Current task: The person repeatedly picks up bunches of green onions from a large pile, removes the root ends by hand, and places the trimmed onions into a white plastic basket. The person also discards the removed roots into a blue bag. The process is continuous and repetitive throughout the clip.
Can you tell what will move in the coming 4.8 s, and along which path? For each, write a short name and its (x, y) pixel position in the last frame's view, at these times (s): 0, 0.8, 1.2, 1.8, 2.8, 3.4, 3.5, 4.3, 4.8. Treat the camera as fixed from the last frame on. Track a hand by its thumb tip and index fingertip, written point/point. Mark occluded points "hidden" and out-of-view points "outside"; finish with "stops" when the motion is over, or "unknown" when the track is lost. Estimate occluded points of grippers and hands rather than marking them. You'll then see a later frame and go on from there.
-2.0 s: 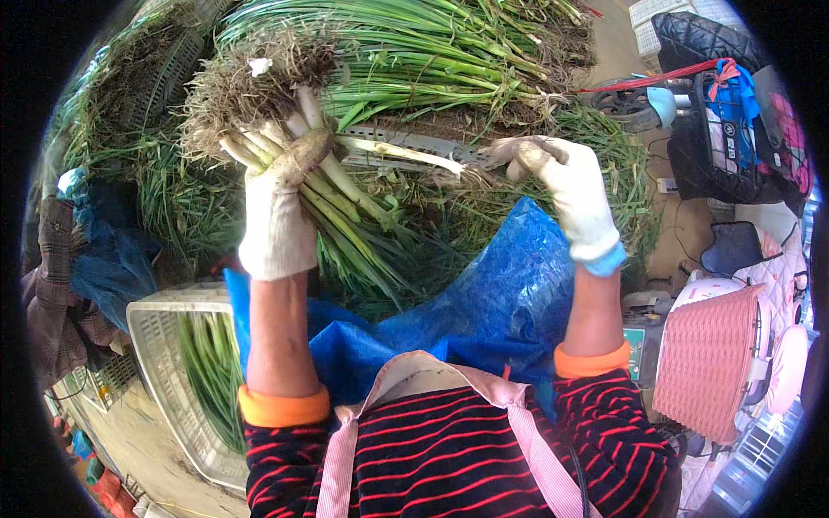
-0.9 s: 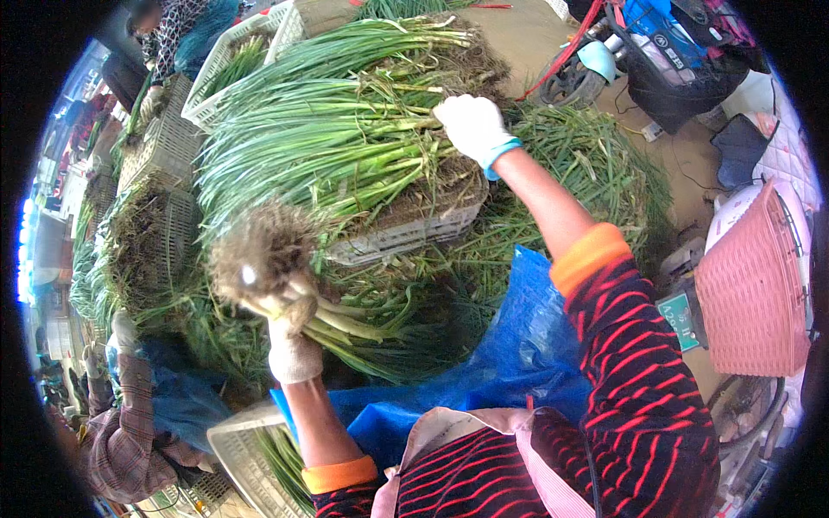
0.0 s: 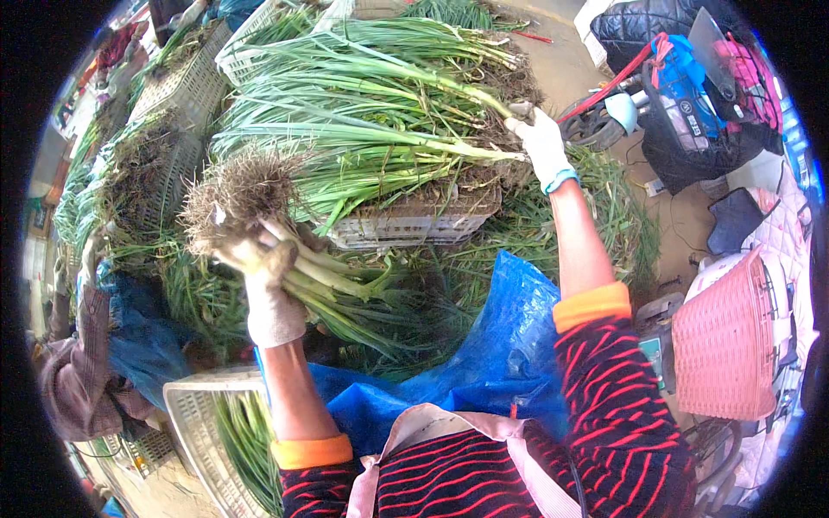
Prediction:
bunch of green onions: (278, 256) (355, 222) (364, 209) (293, 220) (314, 210) (296, 228) (298, 229) (359, 239) (362, 247)
thick green onion: (434, 144) (400, 203) (411, 195) (337, 182) (364, 195) (384, 143) (400, 150) (381, 235) hidden
thin curved green onion: (460, 88) (413, 149) (411, 140) (466, 108) stops
left hand: (285, 249)/(269, 214) (367, 206)/(357, 194) (378, 203)/(349, 171) (294, 191)/(287, 184) (322, 190)/(304, 171) (312, 205)/(289, 191) (314, 208)/(294, 193) (393, 247)/(384, 227) (392, 261)/(383, 233)
right hand: (504, 123)/(513, 110) (423, 216)/(428, 200) (447, 179)/(431, 180) (471, 155)/(474, 117) (409, 162)/(395, 172) (473, 132)/(465, 123) (504, 128)/(494, 117) (487, 61)/(462, 46) (390, 218)/(381, 136)

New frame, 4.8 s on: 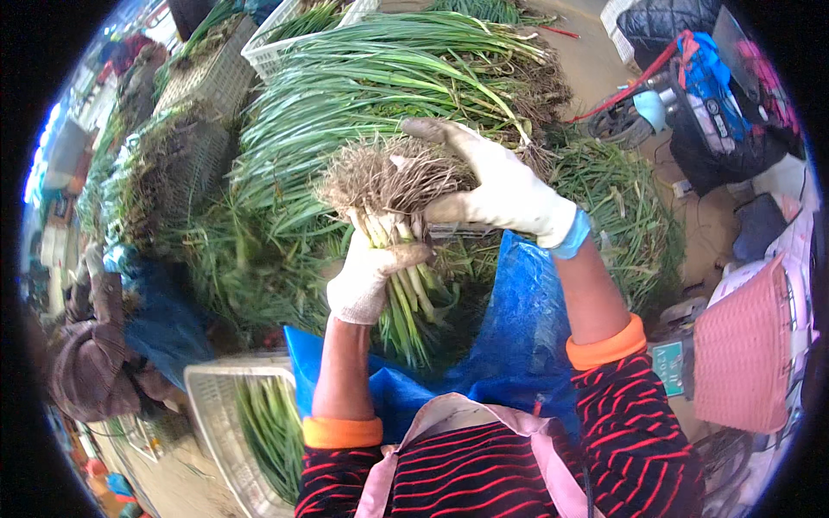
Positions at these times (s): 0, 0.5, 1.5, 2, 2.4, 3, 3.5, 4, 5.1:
bunch of green onions: (394, 238) (353, 271) (382, 263) (120, 423) hidden (415, 466) (457, 456) (457, 420) (455, 395)
left hand: (423, 253)/(415, 225) (377, 287)/(363, 227) (400, 271)/(386, 244) unknown
right hand: (423, 210)/(415, 128) (571, 117)/(578, 94) (534, 176)/(532, 161) (469, 317)/(468, 287) (385, 483)/(342, 422) (427, 463)/(410, 402) (495, 479)/(446, 405) (511, 390)/(501, 356) (594, 253)/(599, 233)

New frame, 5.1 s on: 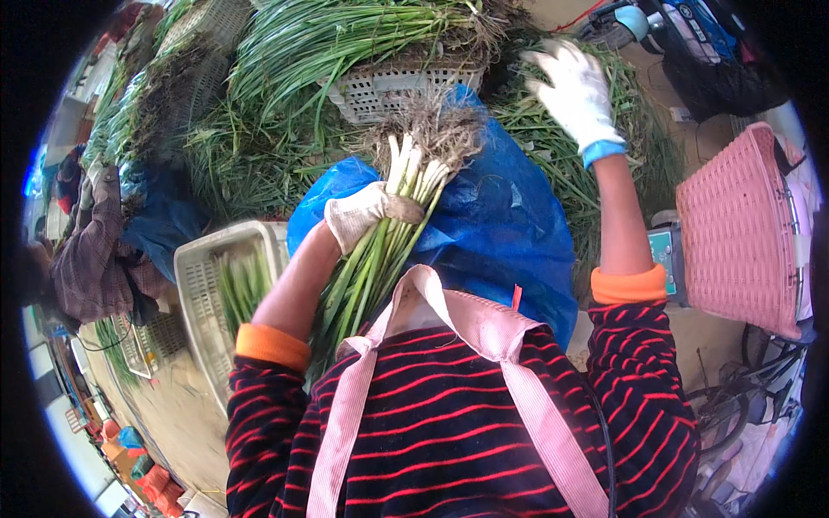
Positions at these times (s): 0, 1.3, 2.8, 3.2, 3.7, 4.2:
bunch of green onions: (399, 214) (370, 203) (426, 237) (419, 242) (377, 253) (392, 219)
left hand: (421, 216)/(429, 206) (387, 209)/(407, 175) (447, 257)/(449, 229) (438, 266)/(446, 229) (378, 278)/(417, 219) (409, 235)/(414, 211)
right hand: (529, 77)/(533, 62) (396, 189)/(415, 184) (497, 60)/(485, 37) (472, 138)/(440, 116) (367, 223)/(375, 129) (413, 170)/(400, 116)

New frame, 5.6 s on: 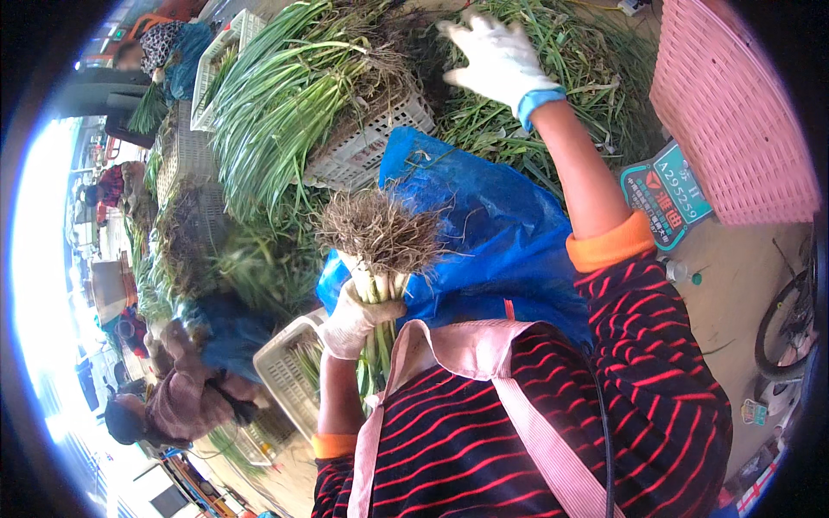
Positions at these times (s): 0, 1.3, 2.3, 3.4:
bunch of green onions: (380, 295) (336, 269) (323, 284) (398, 254)
left hand: (405, 308)/(404, 277) (351, 282)/(351, 273) (354, 262)/(351, 264) (426, 270)/(428, 240)
right hand: (453, 53)/(452, 14) (612, 293)/(614, 292) (654, 291)/(644, 276) (452, 253)/(434, 223)

